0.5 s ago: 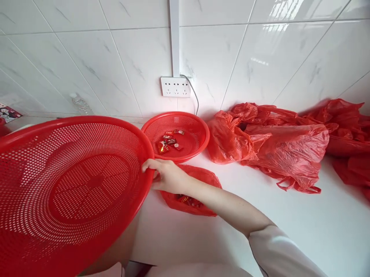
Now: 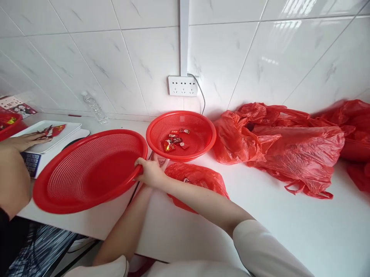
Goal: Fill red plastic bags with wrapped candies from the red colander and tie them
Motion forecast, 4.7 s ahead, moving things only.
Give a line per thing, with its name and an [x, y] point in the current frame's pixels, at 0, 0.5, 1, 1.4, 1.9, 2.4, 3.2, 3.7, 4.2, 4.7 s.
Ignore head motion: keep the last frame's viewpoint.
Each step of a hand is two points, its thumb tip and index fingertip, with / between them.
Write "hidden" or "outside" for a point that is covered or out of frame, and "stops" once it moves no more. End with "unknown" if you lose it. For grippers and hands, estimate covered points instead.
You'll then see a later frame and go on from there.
red plastic colander: [91, 171] [92, 160] stops
red plastic bag: [197, 185] [197, 185] [198, 185] [205, 181] [212, 166] [220, 173] [213, 169] [220, 175] [221, 190] [222, 177]
right hand: [134, 179]/[134, 167] [141, 200]/[134, 191] [230, 190]/[230, 178] [243, 171]/[240, 170] [276, 133]/[281, 115] [224, 148]/[211, 146] [221, 161]/[221, 161] [226, 149]/[216, 145] [228, 154]/[220, 158] [255, 156]/[251, 163]

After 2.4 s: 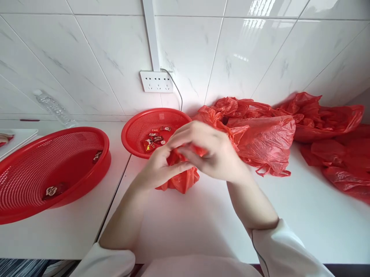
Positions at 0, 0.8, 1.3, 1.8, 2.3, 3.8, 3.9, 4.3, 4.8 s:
red plastic bag: [179, 174] [179, 169] [185, 175] [188, 189] [195, 174] hidden outside stops
red plastic bag: hidden hidden hidden hidden hidden hidden hidden [210, 135] [209, 145]
left hand: [188, 160]/[188, 149] [177, 142]/[188, 154] [178, 170]/[195, 161] [180, 162]/[181, 162] [162, 174]/[151, 184] [163, 177]/[164, 182] [164, 177]/[164, 182] [164, 178]/[164, 183] [167, 177]/[167, 181]
right hand: [188, 147]/[174, 146] [193, 159]/[193, 158] [196, 146]/[188, 144] [199, 151]/[193, 156] [227, 150]/[225, 156] unknown

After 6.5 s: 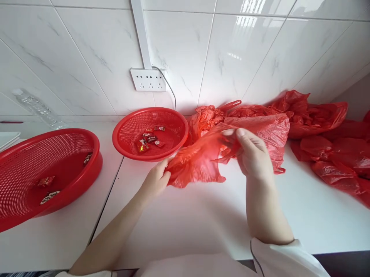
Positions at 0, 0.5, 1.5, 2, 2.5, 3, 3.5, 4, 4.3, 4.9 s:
red plastic bag: [198, 160] [197, 165] [179, 196] [181, 179] [179, 179] [177, 190] [174, 192] [173, 193] stops
left hand: [167, 174]/[177, 165] [170, 167]/[178, 161] [182, 179]/[188, 176] [170, 196]/[169, 189] [181, 188]/[181, 186] [160, 194]/[165, 183] [161, 199]/[175, 176] [154, 164]/[162, 168] [144, 157]/[151, 156] [148, 168]/[152, 165]
right hand: [239, 131]/[226, 133] [206, 213]/[214, 218] [190, 172]/[187, 150] [210, 161]/[206, 163] [175, 195]/[175, 199] [191, 177]/[189, 179] [188, 195]/[172, 173] [189, 185]/[181, 169] [186, 162]/[179, 156] [185, 152]/[181, 149]

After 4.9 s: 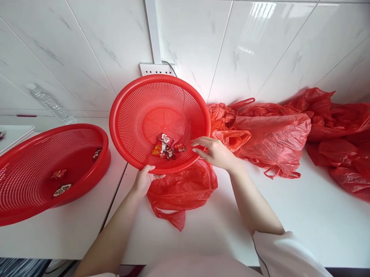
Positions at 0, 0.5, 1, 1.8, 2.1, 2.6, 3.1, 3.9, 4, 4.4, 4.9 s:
red plastic colander: [160, 124] [176, 123] [167, 122] [167, 124] [164, 125] [161, 124] [161, 124] [168, 122] [167, 122] [164, 124] [171, 123]
red candy with gold lettering: hidden hidden [182, 151] [177, 191] stops
pink candy with gold edges: hidden hidden hidden hidden [179, 158] [184, 149] [185, 150] [171, 194] stops
left hand: [156, 165]/[159, 162] [163, 171]/[167, 164] [159, 168]/[162, 162] [159, 169]/[162, 165] [156, 168]/[160, 163] [155, 167]/[158, 164] [155, 167]/[159, 164] [159, 168]/[162, 162] stops
right hand: [195, 151]/[190, 148] [188, 154]/[181, 149] [186, 150]/[183, 146] [183, 160]/[178, 150] [184, 161]/[176, 158] [187, 150]/[181, 144] [186, 151]/[182, 145] [172, 170]/[170, 151] [172, 174]/[169, 154] [171, 168]/[173, 162] [170, 180]/[166, 161]

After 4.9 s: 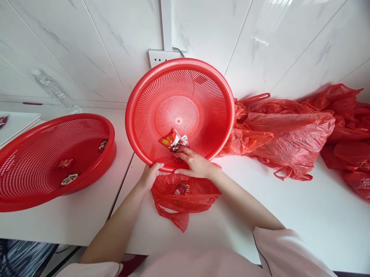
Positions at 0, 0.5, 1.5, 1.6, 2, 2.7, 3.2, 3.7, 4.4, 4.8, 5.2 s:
red plastic colander: [180, 115] [166, 114] [180, 118] [179, 117] [175, 116] [175, 119] [192, 123] [167, 117] [169, 118] [172, 118] [174, 110]
red candy with round white label: [179, 153] [184, 149] [186, 176] [186, 176] [186, 176] [186, 176] hidden hidden hidden hidden hidden
dark red candy with white label: [175, 148] [175, 148] [181, 158] [185, 164] [188, 150] [185, 179] stops
red, yellow and white candy packet: [170, 138] [170, 138] [170, 138] [170, 138] [170, 138] [170, 138] [180, 147] [195, 141] [197, 147] [175, 191] [175, 191]
left hand: [164, 163]/[168, 154] [158, 159]/[162, 153] [165, 163]/[168, 158] [164, 163]/[167, 156] [161, 161]/[163, 159] [163, 162]/[165, 159] [176, 171]/[179, 169] [160, 160]/[161, 157] [160, 160]/[163, 156] [162, 161]/[165, 157] [165, 162]/[168, 157]
right hand: [177, 174]/[173, 156] [189, 146]/[184, 144] [184, 168]/[177, 158] [186, 171]/[177, 162] [190, 149]/[185, 145] [187, 155]/[182, 152] [189, 150]/[180, 140] [194, 140]/[189, 135] [191, 149]/[187, 146] [191, 151]/[186, 147] [187, 150]/[186, 138]

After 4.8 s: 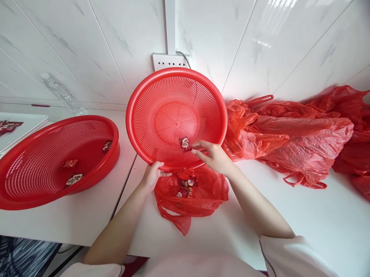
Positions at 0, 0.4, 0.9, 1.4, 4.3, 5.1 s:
red plastic colander: [176, 120] [178, 112] [186, 111] [166, 122] [44, 170] [44, 170]
red plastic bag: [191, 194] [191, 194] [191, 194] [191, 194] [191, 194] [198, 190]
dark red candy with white label: [185, 143] [187, 139] [194, 143] [201, 178] [201, 178] [210, 186]
left hand: [165, 162]/[168, 158] [168, 164]/[171, 159] [169, 165]/[173, 159] [158, 159]/[166, 159] [158, 165]/[154, 170] [153, 192]/[139, 206]
right hand: [195, 153]/[189, 148] [190, 151]/[189, 140] [198, 143]/[195, 139] [203, 164]/[199, 164] [149, 201]/[140, 198] [248, 162]/[253, 163]

